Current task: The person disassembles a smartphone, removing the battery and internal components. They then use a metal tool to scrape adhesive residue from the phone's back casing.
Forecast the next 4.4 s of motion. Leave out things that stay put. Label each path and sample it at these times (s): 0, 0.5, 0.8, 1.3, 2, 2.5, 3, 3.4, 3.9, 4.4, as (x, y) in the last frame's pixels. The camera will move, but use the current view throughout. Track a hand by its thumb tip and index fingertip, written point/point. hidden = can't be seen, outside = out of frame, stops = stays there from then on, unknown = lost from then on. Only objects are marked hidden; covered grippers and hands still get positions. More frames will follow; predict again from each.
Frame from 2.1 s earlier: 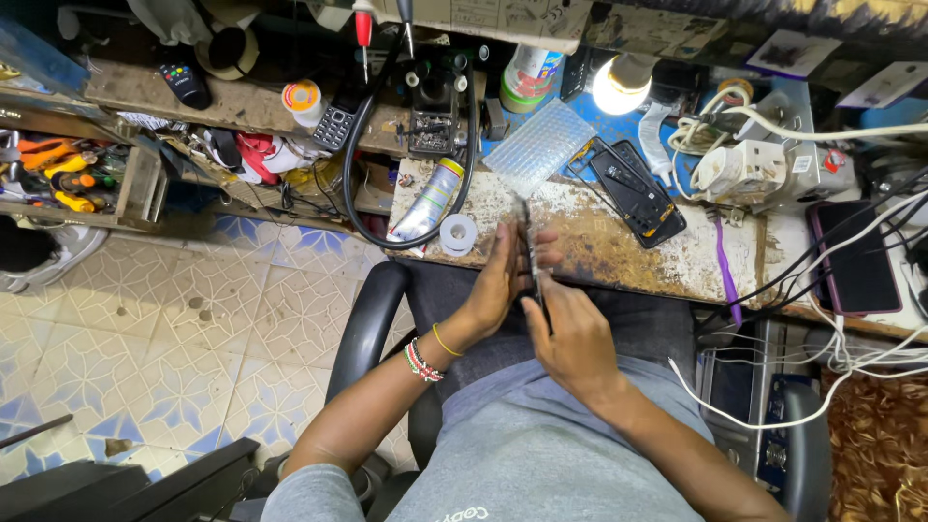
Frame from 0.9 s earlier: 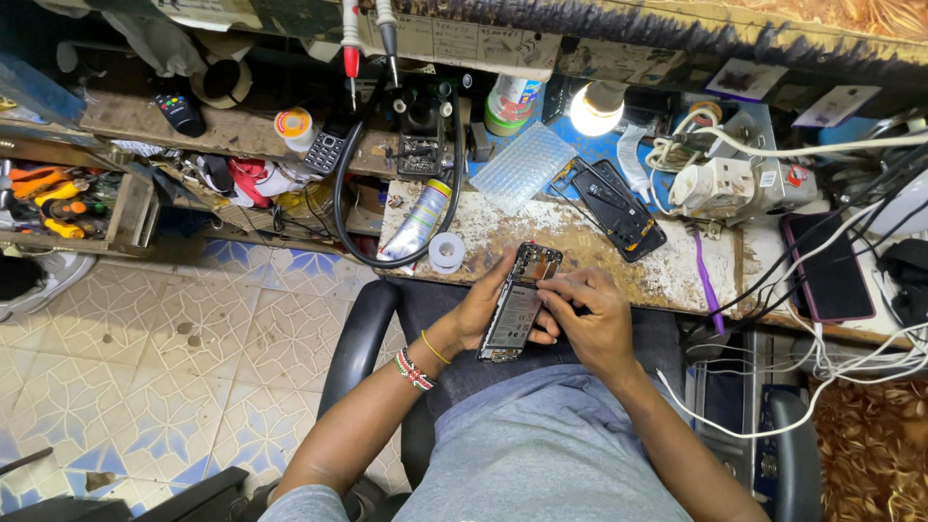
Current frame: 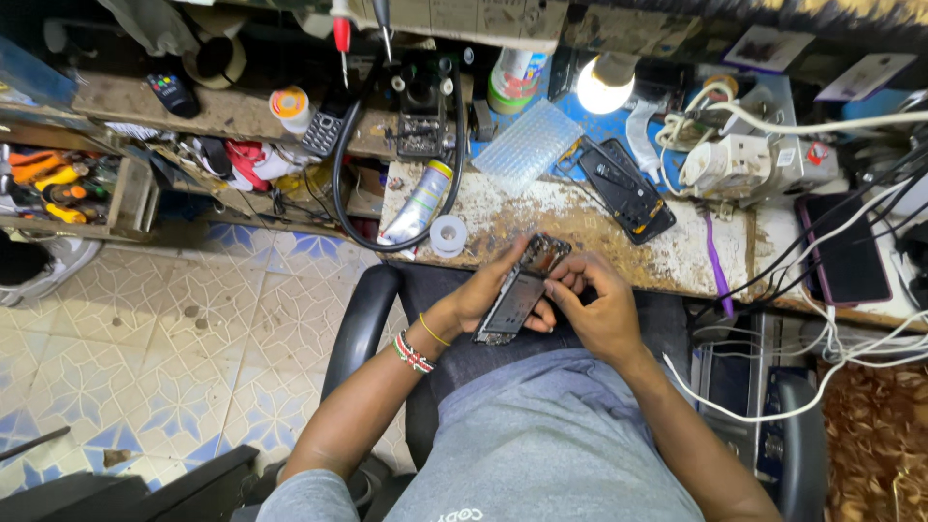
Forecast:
smartphone chassis: (521, 290) (497, 259) (501, 261) (507, 271) (513, 279) (500, 267) (493, 255) stops
silver phone battery: (513, 303) (499, 272) (502, 274) (508, 282) (513, 293) (504, 277) (495, 268) stops
metal tweezers: hidden hidden hidden hidden hidden hidden (579, 249) (521, 315) stops
left hand: (521, 253)/(566, 290) (470, 213)/(547, 229) (471, 217)/(544, 231) (490, 220)/(548, 244) (517, 237)/(559, 260) (486, 224)/(540, 232) (455, 213)/(536, 217) (464, 214)/(537, 215) (480, 217)/(537, 217) (489, 221)/(536, 218)
right hand: (549, 289)/(557, 280) (508, 317)/(516, 293) (497, 312)/(504, 287) (589, 257)/(582, 247) (436, 80)/(444, 73) (598, 138)/(602, 138) (582, 267)/(581, 269) (553, 331)/(537, 318) (561, 325)/(537, 311) (561, 326)/(537, 313)

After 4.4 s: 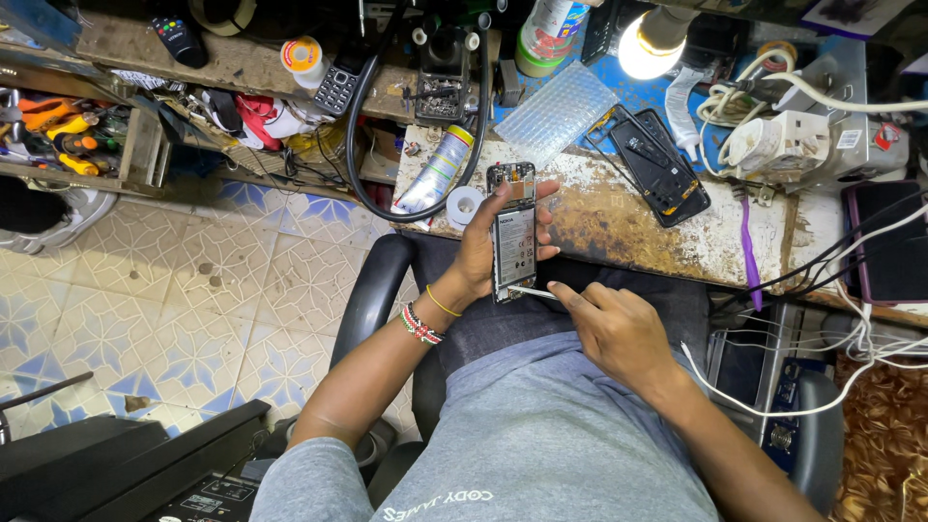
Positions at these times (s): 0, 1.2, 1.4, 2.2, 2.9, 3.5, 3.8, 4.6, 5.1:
smartphone chassis: (513, 232) (513, 235) (515, 237) (502, 231) (507, 236) (517, 245) (509, 237) (526, 251) (539, 270)
silver phone battery: (515, 245) (517, 249) (519, 250) (511, 243) (519, 252) (542, 250) (592, 196) (551, 121) (551, 121)
metal tweezers: (539, 293) (538, 302) (538, 302) (526, 297) (548, 275) (569, 255) (624, 200) (615, 219) (615, 215)
left hand: (507, 194)/(557, 193) (507, 199)/(548, 194) (511, 202)/(550, 196) (495, 196)/(525, 187) (499, 199)/(526, 189) (534, 215)/(542, 199) (522, 207)/(537, 196) (494, 199)/(593, 226) (521, 237)/(576, 252)
right hand: (576, 310)/(552, 295) (549, 319)/(547, 308) (549, 319)/(546, 306) (530, 320)/(530, 318) (537, 314)/(535, 314) (550, 283)/(564, 274) (616, 225)/(607, 234) (609, 231)/(614, 207) (560, 261)/(566, 247)

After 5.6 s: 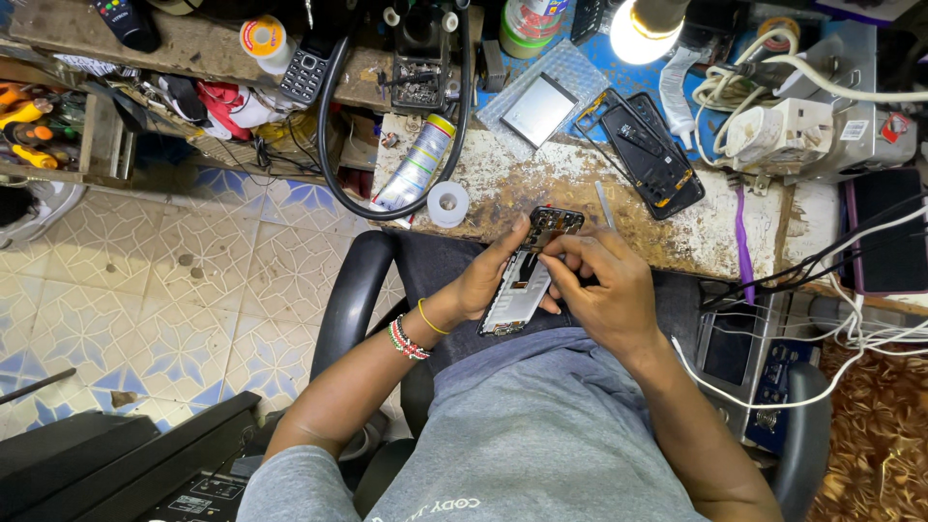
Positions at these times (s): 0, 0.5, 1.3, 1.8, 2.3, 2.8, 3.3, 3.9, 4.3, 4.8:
smartphone chassis: (528, 271) (525, 274) (522, 276) (524, 278) (523, 276) (521, 274) (519, 264) (518, 260) (516, 254) (513, 251)
silver phone battery: (538, 110) (538, 110) (538, 110) (538, 110) (538, 110) (538, 110) (538, 110) (533, 107) (638, 147) (650, 166)
left hand: (526, 233)/(571, 253) (536, 245)/(570, 252) (539, 242)/(560, 275) (546, 239)/(560, 290) (547, 237)/(565, 283) (544, 236)/(567, 271) (533, 217)/(562, 264) (522, 204)/(564, 239) (504, 196)/(567, 224) (486, 194)/(577, 221)
right hand: (549, 261)/(551, 250) (549, 263)/(553, 256) (543, 261)/(548, 254) (542, 264)/(548, 257) (543, 262)/(550, 257) (541, 261)/(548, 253) (540, 261)/(547, 255) (518, 153)/(545, 80) (610, 184)/(666, 128) (630, 227)/(645, 198)

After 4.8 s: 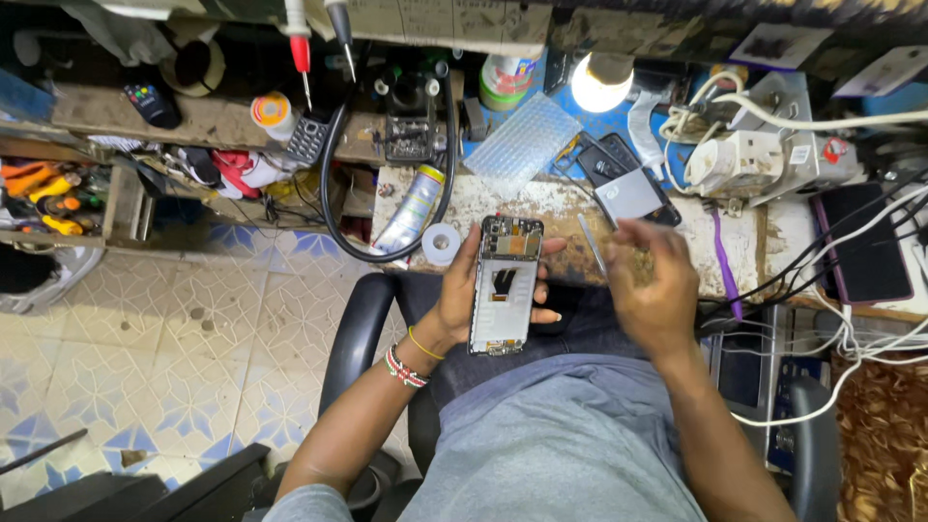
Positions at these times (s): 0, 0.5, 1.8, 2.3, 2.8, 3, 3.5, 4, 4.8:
smartphone chassis: (505, 284) (502, 277) (489, 275) stops
left hand: (476, 234)/(562, 253) (465, 232)/(549, 240) (453, 229)/(520, 236) (451, 233)/(516, 240) (451, 232)/(518, 239) (449, 233)/(516, 240) (454, 234)/(520, 243) (441, 228)/(517, 231) (453, 233)/(509, 229)
right hand: (611, 256)/(621, 228) (538, 326)/(538, 312) (511, 333)/(509, 329) (504, 331)/(507, 325) (509, 333)/(508, 329) (508, 332)/(507, 329) (503, 325)/(504, 319) (515, 347)/(521, 339) (496, 361)/(516, 321)

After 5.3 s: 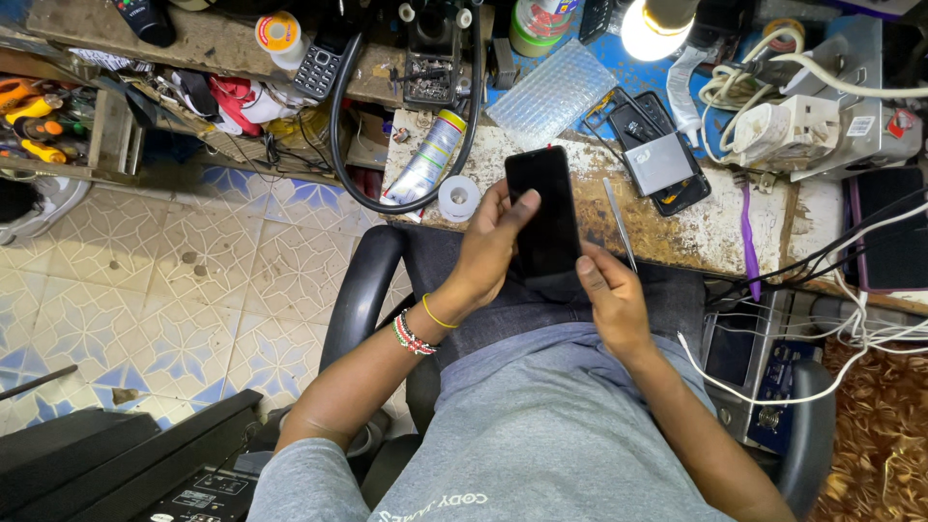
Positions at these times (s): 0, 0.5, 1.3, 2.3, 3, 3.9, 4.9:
smartphone chassis: (542, 215) (528, 233) (558, 249) (558, 251) (547, 232) (551, 232) (552, 219)
phone screen panel with orange ribbon: (542, 215) (528, 233) (566, 249) (571, 259) (576, 243) (575, 241) (600, 226)
left hand: (534, 201)/(527, 188) (477, 187)/(566, 186) (580, 255)/(564, 205) (588, 270)/(569, 204) (560, 243)/(550, 192) (571, 251)/(554, 188) (569, 242)/(557, 177)
right hand: (584, 265)/(567, 246) (576, 277)/(552, 258) (537, 314)/(549, 257) (536, 318)/(544, 273) (542, 306)/(561, 246) (552, 308)/(561, 243) (578, 288)/(582, 244)

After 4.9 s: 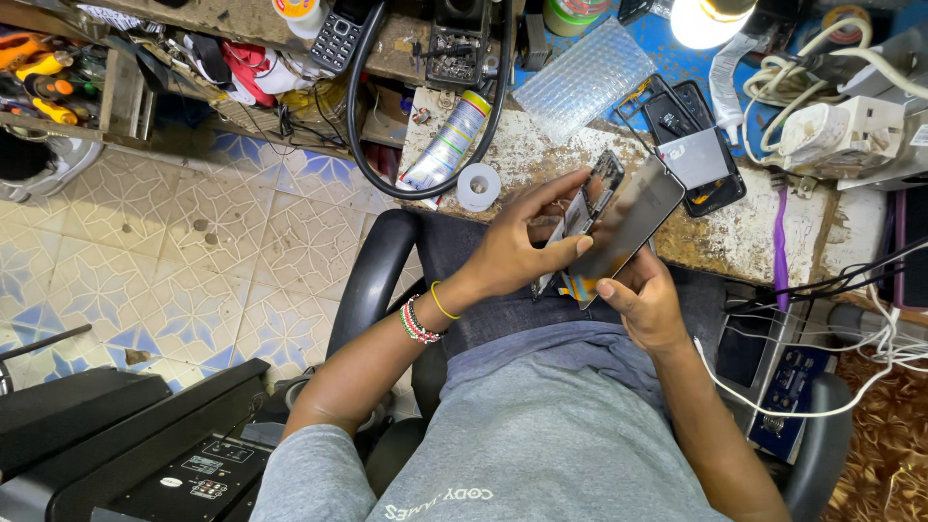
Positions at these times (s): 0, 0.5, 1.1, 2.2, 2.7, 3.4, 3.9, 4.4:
smartphone chassis: (579, 220) (553, 194) (547, 203) (481, 160) (501, 200) (568, 270) (577, 285) (580, 323)
metal tweezers: (649, 218) (649, 218) (649, 218) (649, 218) (649, 218) (649, 218) (644, 227) (736, 335)
phone screen panel with orange ribbon: (626, 228) (689, 225) (768, 201) (590, 67) (604, 94) stops
left hand: (596, 247)/(586, 175) (562, 220)/(551, 144) (538, 202)/(571, 172) (443, 138)/(505, 123) (457, 153)/(543, 159) (554, 205)/(621, 246) (552, 209)/(636, 253) (572, 248)/(651, 294)
right hand: (597, 291)/(604, 244) (645, 301)/(658, 224) (682, 274)/(738, 189) (592, 104)/(577, 108) (593, 127)/(594, 128) (663, 294)/(647, 307) (642, 269)/(656, 260) (672, 326)/(687, 316)

